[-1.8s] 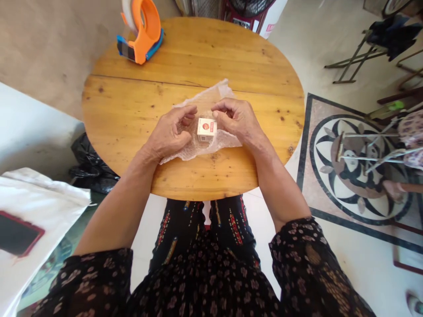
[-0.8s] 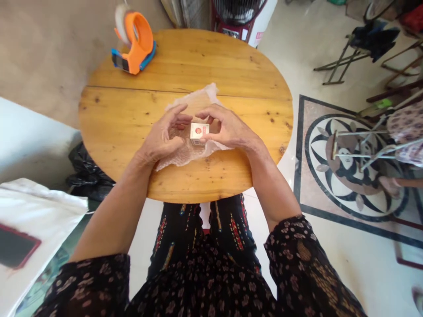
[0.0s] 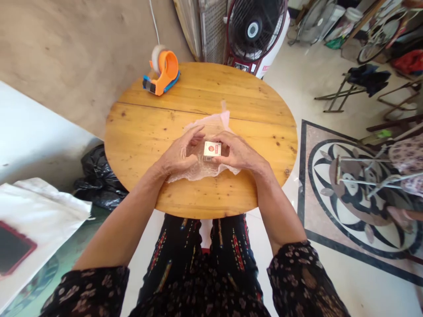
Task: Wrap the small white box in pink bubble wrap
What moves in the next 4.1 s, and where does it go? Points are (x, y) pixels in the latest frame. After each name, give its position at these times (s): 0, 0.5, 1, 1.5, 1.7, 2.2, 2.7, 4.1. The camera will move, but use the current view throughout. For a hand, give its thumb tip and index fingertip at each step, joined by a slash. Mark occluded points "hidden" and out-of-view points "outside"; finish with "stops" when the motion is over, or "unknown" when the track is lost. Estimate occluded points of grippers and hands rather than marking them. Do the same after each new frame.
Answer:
small white box: (212, 151) (218, 144) (228, 145) (262, 143) (264, 143) (272, 141) stops
left hand: (198, 158)/(205, 126) (205, 163)/(208, 127) (209, 168)/(211, 132) (209, 172)/(211, 135) (209, 172)/(210, 135) (209, 170)/(208, 131) (206, 168)/(207, 131) (208, 167)/(205, 130)
right hand: (212, 161)/(207, 142) (219, 153)/(218, 141) (230, 155)/(228, 141) (260, 146)/(269, 134) (251, 147)/(262, 126) (235, 128)/(237, 140) (244, 127)/(245, 128) (220, 139)/(219, 131)

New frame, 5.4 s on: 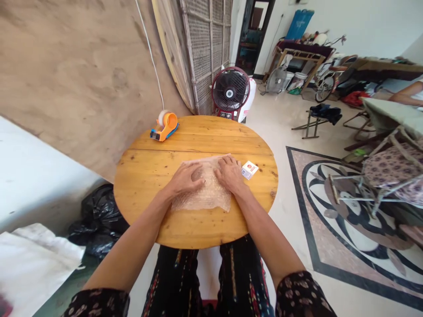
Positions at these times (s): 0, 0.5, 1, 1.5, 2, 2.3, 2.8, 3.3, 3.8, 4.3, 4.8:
small white box: (249, 170) (249, 170) (249, 170) (249, 170) (249, 170) (249, 170) (249, 170) (249, 170) (249, 169) (231, 182) (217, 178)
right hand: (216, 168)/(218, 163) (212, 173)/(211, 173) (212, 176)/(214, 164) (215, 173)/(216, 164) (213, 175)/(216, 165) (215, 175)/(216, 165) (215, 172)/(215, 161) (225, 173)/(222, 164) (247, 174)/(254, 157) (233, 189)/(230, 175) unknown

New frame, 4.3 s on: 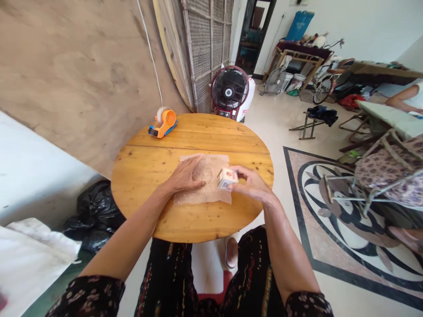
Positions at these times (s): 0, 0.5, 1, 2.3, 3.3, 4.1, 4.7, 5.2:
small white box: (227, 179) (215, 175) (204, 172) stops
pink bubble wrap sheet: (204, 180) (204, 180) (204, 180) (204, 180) (203, 181) (203, 180) (203, 175) (202, 171)
left hand: (204, 182)/(203, 157) (203, 182)/(203, 157) (203, 184)/(202, 157) (189, 180)/(200, 157) (201, 180)/(203, 156) (202, 179)/(207, 167) (202, 179)/(207, 165) (197, 167)/(201, 174)

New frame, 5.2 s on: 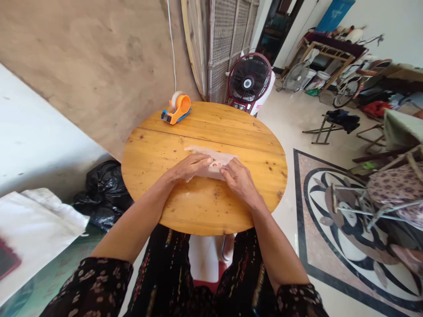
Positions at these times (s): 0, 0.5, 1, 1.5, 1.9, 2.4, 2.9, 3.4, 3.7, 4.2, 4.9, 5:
right hand: (223, 170)/(220, 170) (222, 165)/(219, 162) (224, 165)/(221, 160) (238, 157)/(229, 169) (222, 172)/(220, 160) (220, 171)/(218, 158) (221, 170)/(220, 158) (219, 184)/(216, 181) (225, 166)/(224, 167) (224, 161)/(224, 164) (225, 163)/(228, 165) (226, 163)/(228, 164)

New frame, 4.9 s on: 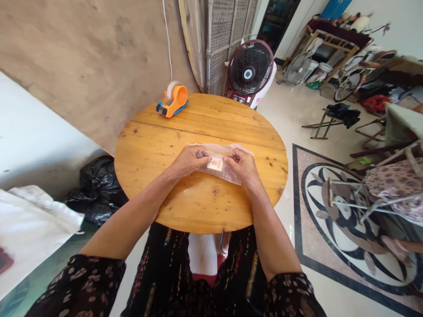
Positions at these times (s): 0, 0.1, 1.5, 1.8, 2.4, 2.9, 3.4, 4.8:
pink bubble wrap sheet: (217, 161) (217, 161) (214, 159) stops
left hand: (211, 159)/(209, 161) (211, 159)/(208, 159) (206, 158)/(207, 159) (200, 160)/(202, 157) (193, 159)/(186, 163) (195, 164)/(186, 161) (200, 164)/(191, 163) (208, 162)/(203, 162)
right hand: (225, 159)/(228, 161) (225, 159)/(227, 160) (218, 166)/(213, 165) (217, 164)/(214, 165) (219, 167)/(217, 169) stops

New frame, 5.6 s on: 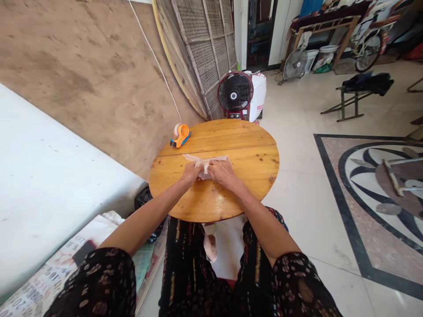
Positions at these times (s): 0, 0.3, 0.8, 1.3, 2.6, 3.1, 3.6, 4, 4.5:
right hand: (209, 170)/(210, 172) (209, 170)/(211, 172) (209, 170)/(210, 172) (210, 170)/(211, 171) (216, 172)/(210, 173) (216, 172)/(210, 174) (218, 167)/(212, 166) (227, 170)/(231, 160) (221, 169)/(231, 162)

